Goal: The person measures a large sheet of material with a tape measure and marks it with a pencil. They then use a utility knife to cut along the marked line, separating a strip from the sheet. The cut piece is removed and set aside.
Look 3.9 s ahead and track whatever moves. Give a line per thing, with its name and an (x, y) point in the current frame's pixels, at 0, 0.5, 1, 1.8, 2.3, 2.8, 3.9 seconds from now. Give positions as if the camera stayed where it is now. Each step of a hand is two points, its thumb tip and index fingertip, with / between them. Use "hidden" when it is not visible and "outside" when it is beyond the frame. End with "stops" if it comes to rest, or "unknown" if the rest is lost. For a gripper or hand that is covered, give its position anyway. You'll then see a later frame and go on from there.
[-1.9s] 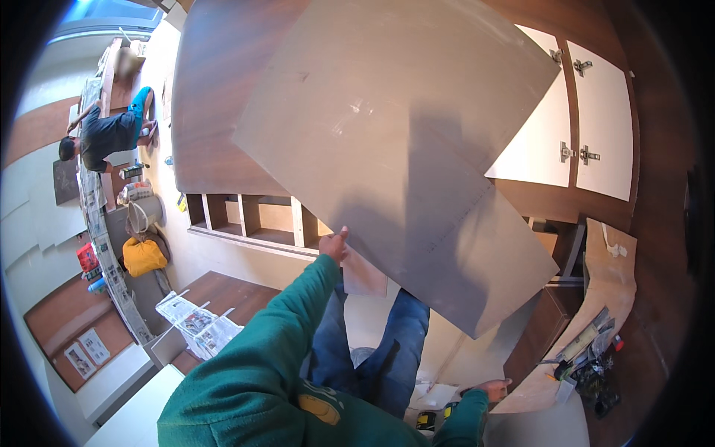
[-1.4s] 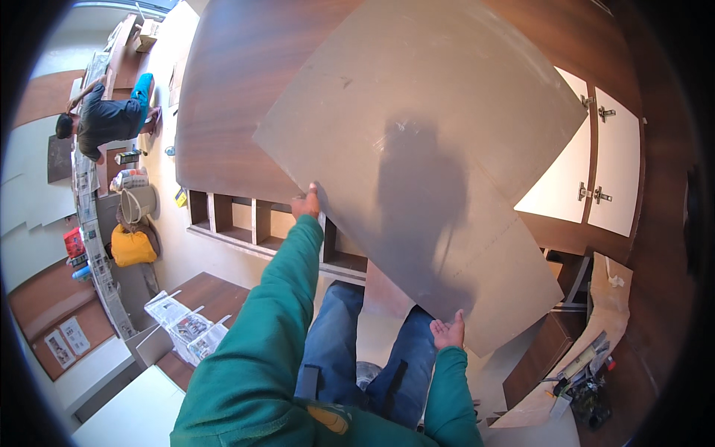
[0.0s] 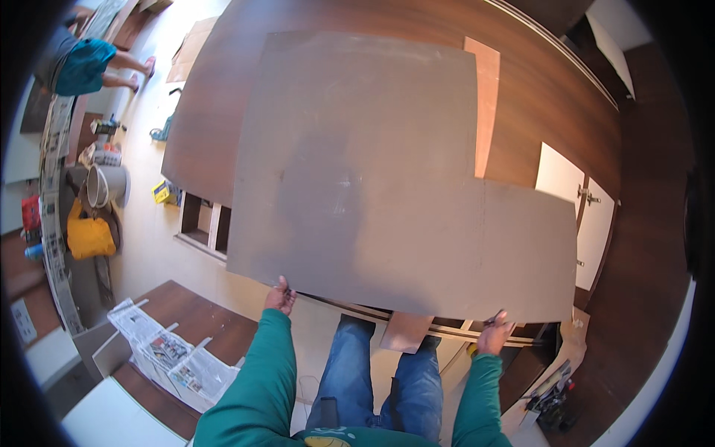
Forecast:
large grey laminate sheet: (374, 190) (353, 166) (400, 160) (399, 146) (370, 126) (381, 122) (424, 153)
black utility knife: hidden (487, 233) (487, 233) (483, 234) (481, 235) (501, 239) (499, 292)
left hand: (281, 276)/(286, 279) (410, 278)/(416, 279) (376, 310)/(383, 319) (336, 247)/(340, 251) (323, 216)/(323, 224) (342, 227)/(340, 235) (381, 272)/(376, 276)
right hand: (505, 312)/(506, 308) (497, 234)/(490, 236) (468, 260)/(470, 256) (509, 205)/(508, 203) (471, 235)/(485, 237) (489, 233)/(489, 233) (492, 294)/(500, 296)

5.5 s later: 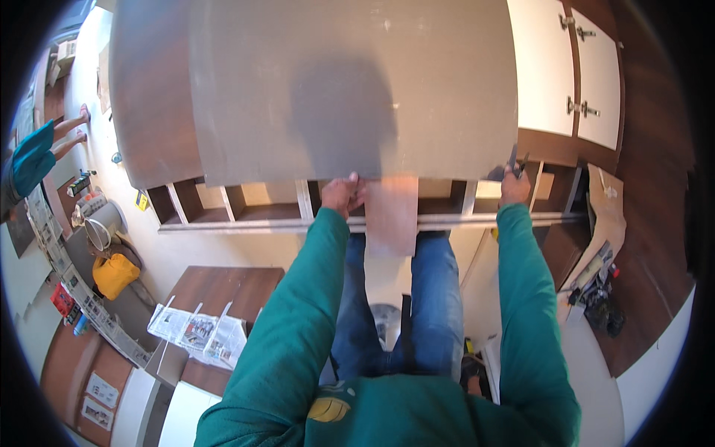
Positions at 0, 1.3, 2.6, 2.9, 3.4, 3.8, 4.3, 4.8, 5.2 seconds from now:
large grey laminate sheet: (357, 67) (342, 63) stops
black utility knife: (517, 169) (429, 271) (457, 261) (465, 259) (467, 252) (462, 247) (451, 241) (436, 247) (431, 249)
left hand: (356, 176)/(355, 183) (355, 268)/(352, 258) (385, 263)/(385, 254) (389, 261)/(389, 252) (385, 259)/(385, 251) (384, 258)/(385, 250) (377, 258)/(374, 249) (364, 262)/(362, 254) (360, 263)/(358, 254)
right hand: (507, 165)/(512, 165) (435, 280)/(434, 265) (456, 272)/(464, 254) (463, 270)/(470, 252) (466, 263)/(473, 246) (463, 258)/(468, 241) (452, 251)/(456, 234) (439, 257)/(443, 240) (435, 258)/(438, 243)

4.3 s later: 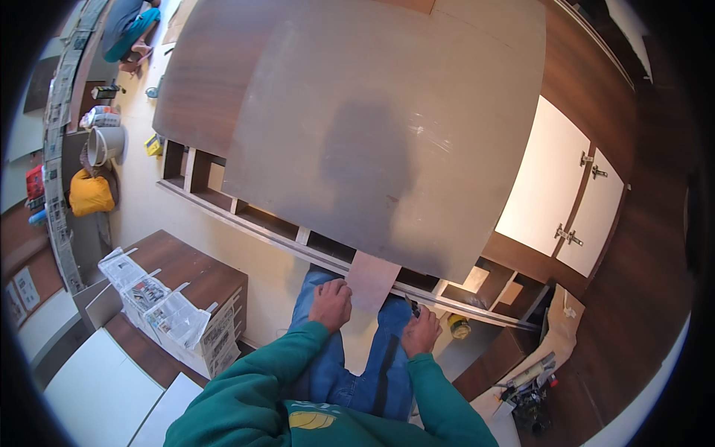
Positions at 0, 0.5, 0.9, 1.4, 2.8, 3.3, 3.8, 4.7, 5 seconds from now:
black utility knife: (416, 311) (400, 312) (396, 312) (397, 310) (398, 313) (399, 313) (397, 309) (423, 340) (412, 352)
left hand: (348, 301)/(349, 293) (336, 300)/(337, 293) (333, 300)/(334, 292) (335, 302)/(336, 293) (338, 303)/(340, 297) (339, 305)/(340, 298) (337, 301)/(339, 295) (322, 305)/(326, 292) (329, 317)/(334, 307)
right hand: (414, 319)/(422, 306) (400, 321)/(409, 308) (396, 320)/(403, 309) (397, 320)/(404, 308) (397, 322)/(406, 312) (398, 323)/(407, 313) (397, 320)/(407, 312) (423, 334)/(419, 338) (413, 347)/(412, 350)

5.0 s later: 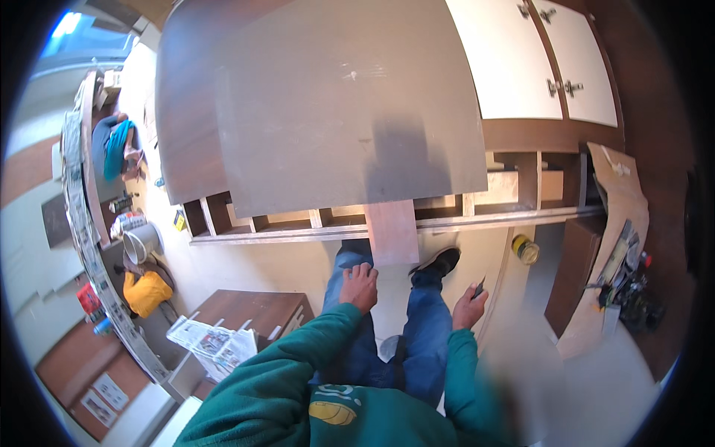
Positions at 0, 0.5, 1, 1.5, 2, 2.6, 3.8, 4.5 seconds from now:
black utility knife: (477, 292) (452, 298) (445, 291) (445, 288) (446, 288) (445, 283) (448, 285) (480, 279)
right hand: (474, 285)/(477, 291) (449, 306)/(459, 302) (444, 301)/(452, 296) (446, 299)/(455, 294) (444, 297)/(454, 293) (445, 298)/(454, 291) (445, 291)/(456, 289) (474, 277)/(476, 284)

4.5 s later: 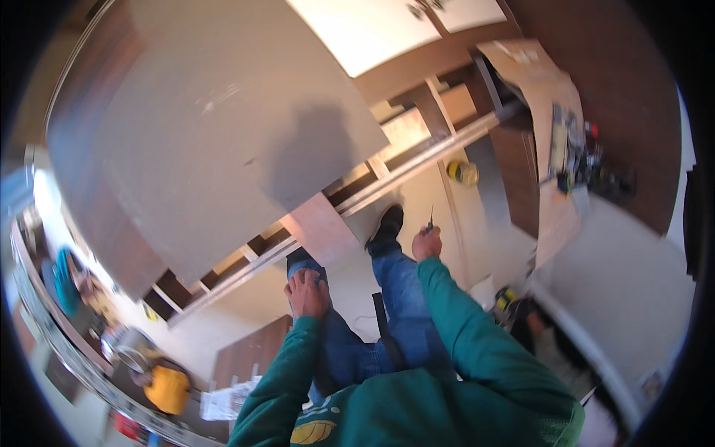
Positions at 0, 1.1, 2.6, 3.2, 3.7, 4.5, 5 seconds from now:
black utility knife: (430, 226) (384, 189) (451, 394) (437, 369) (431, 342) (357, 270) (327, 240)
long wooden plank with a hole: hidden (390, 181) (461, 272) (417, 269) (416, 227) (241, 179) (247, 160)
left hand: (322, 285)/(316, 276) (308, 284)/(304, 278) (304, 275)/(300, 266) (287, 274)/(284, 266) (301, 271)/(296, 266) (225, 167)/(223, 168) (240, 145)/(221, 151)
right hand: (423, 227)/(429, 231) (373, 190)/(386, 196) (449, 377)/(445, 365) (414, 378)/(417, 348) (406, 356)/(415, 317) (318, 265)/(337, 239) (315, 245)/(326, 232)

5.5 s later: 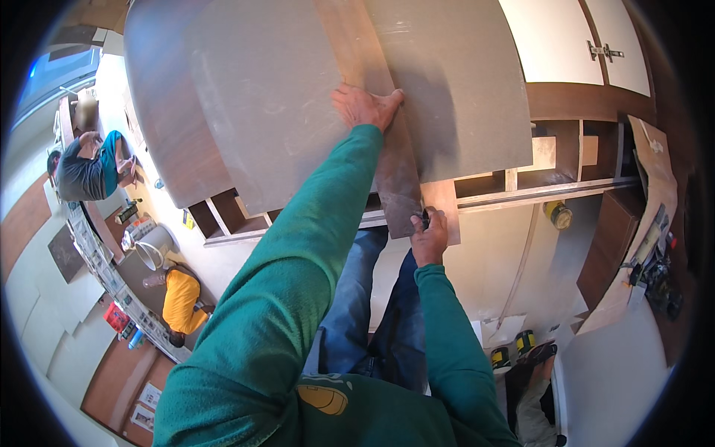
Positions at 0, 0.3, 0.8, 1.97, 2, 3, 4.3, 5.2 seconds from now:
black utility knife: (426, 219) (421, 217) (417, 217) (399, 220) (399, 220) (485, 273) (471, 279) (422, 251)
long wooden plank with a hole: (374, 95) (374, 94) (375, 98) (381, 122) (379, 123) (386, 134) (388, 139) (378, 96)
left hand: (396, 96)/(349, 89) (397, 94)/(347, 92) (391, 95)/(341, 88) (393, 175)/(356, 162) (395, 178)/(355, 163) (378, 194)/(383, 197) (383, 196)/(384, 192) (392, 92)/(340, 81)
right hand: (415, 219)/(427, 211) (411, 218)/(425, 213) (406, 218)/(423, 213) (390, 230)/(426, 206) (390, 230)/(427, 205) (477, 278)/(492, 261) (466, 283)/(478, 270) (411, 255)/(443, 229)

